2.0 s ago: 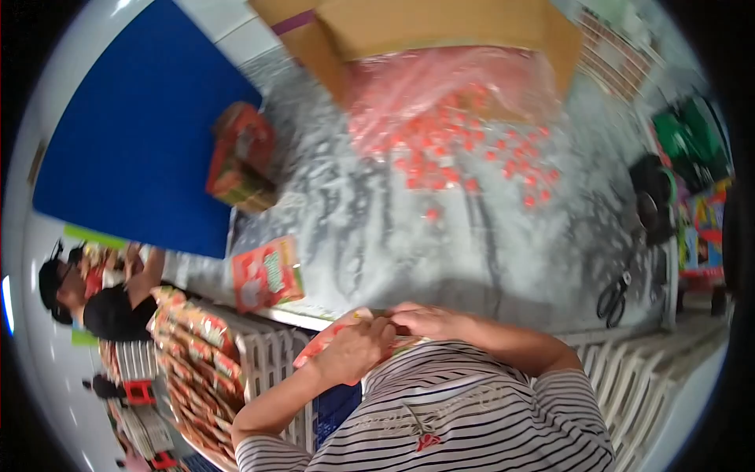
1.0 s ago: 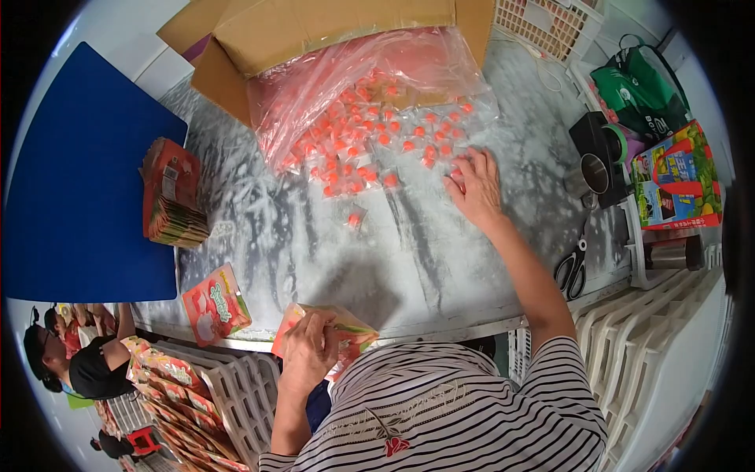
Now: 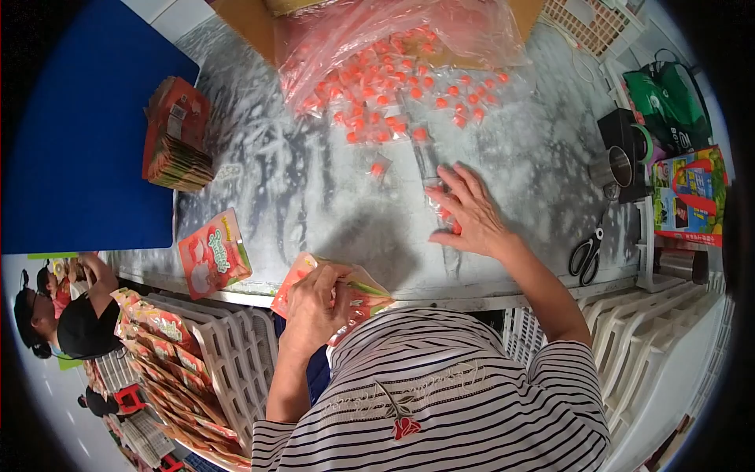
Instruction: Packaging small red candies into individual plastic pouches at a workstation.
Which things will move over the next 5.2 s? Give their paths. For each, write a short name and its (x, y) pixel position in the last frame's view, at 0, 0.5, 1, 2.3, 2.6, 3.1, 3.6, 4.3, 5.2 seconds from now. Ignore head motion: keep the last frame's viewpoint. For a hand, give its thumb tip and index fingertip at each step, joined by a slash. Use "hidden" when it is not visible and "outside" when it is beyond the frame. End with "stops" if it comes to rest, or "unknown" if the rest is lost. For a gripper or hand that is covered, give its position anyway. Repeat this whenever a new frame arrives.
red printed candy pouch: (334, 296) (336, 282) (345, 275) (348, 282) (337, 281) (348, 292) stops
handful of wrapped red candies: (446, 209) (439, 210) (390, 247) hidden hidden hidden hidden hidden hidden
handful of wrapped red candies: (385, 130) (385, 130) (385, 130) (385, 130) (385, 130) (385, 130) (387, 132) (415, 184) (443, 206)
left hand: (339, 286)/(343, 272) (355, 265)/(355, 254) (376, 280)/(379, 260) (382, 279)/(385, 269) (374, 283)/(378, 269) (359, 283)/(360, 271) (346, 283)/(345, 271) (348, 280)/(352, 268) (354, 280)/(357, 266)
right hand: (437, 239)/(432, 191) (433, 211)/(431, 205) (386, 249)/(393, 242) (399, 259)/(402, 259) (378, 285)/(388, 276) (377, 292)/(374, 276) (378, 152)/(370, 131) (450, 173)/(458, 144) (430, 208)/(430, 201)

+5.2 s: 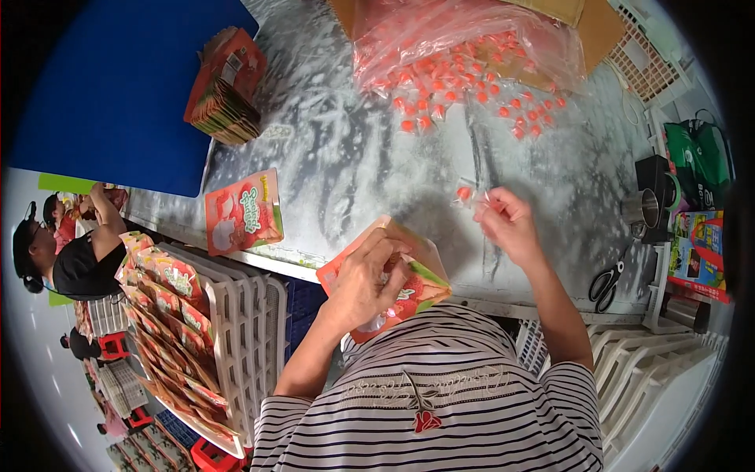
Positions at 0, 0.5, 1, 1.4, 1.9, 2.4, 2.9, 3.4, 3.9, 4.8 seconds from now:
red printed candy pouch: (387, 277) (387, 276) (389, 268) (398, 265) (397, 267) (396, 260) (391, 262) (403, 265) (403, 263) (397, 266)
handful of wrapped red candies: (491, 210) (420, 235) hidden hidden hidden hidden hidden hidden hidden hidden
single wrapped red candy: (464, 194) (464, 194) (464, 194) (466, 193) (459, 216) hidden hidden hidden hidden hidden
handful of wrapped red candies: (526, 124) (526, 124) (526, 124) (526, 124) (526, 124) (526, 124) (526, 124) (526, 124) (527, 124) (488, 205)
left hand: (396, 264)/(403, 251) (401, 259)/(402, 248) (420, 263)/(419, 253) (415, 259)/(414, 250) (414, 256)/(413, 248) (403, 245)/(407, 236) (408, 257)/(407, 248) (403, 258)/(406, 250) (404, 251)/(405, 245) (410, 260)/(412, 252)
right hand: (478, 209)/(479, 203) (424, 230)/(412, 222) (425, 214)/(426, 196) (459, 194)/(457, 178) (469, 211)/(464, 194) (422, 300)/(413, 285) (446, 261)/(444, 249) (437, 229)/(439, 226) (504, 137)/(515, 117) (493, 180)/(479, 189)

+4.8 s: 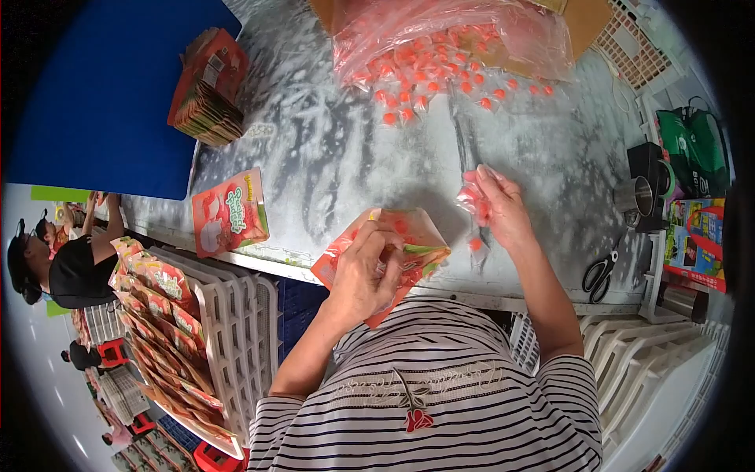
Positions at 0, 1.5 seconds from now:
red printed candy pouch: (382, 261) (405, 243)
right hand: (480, 171)/(466, 180) (453, 145)/(445, 150)

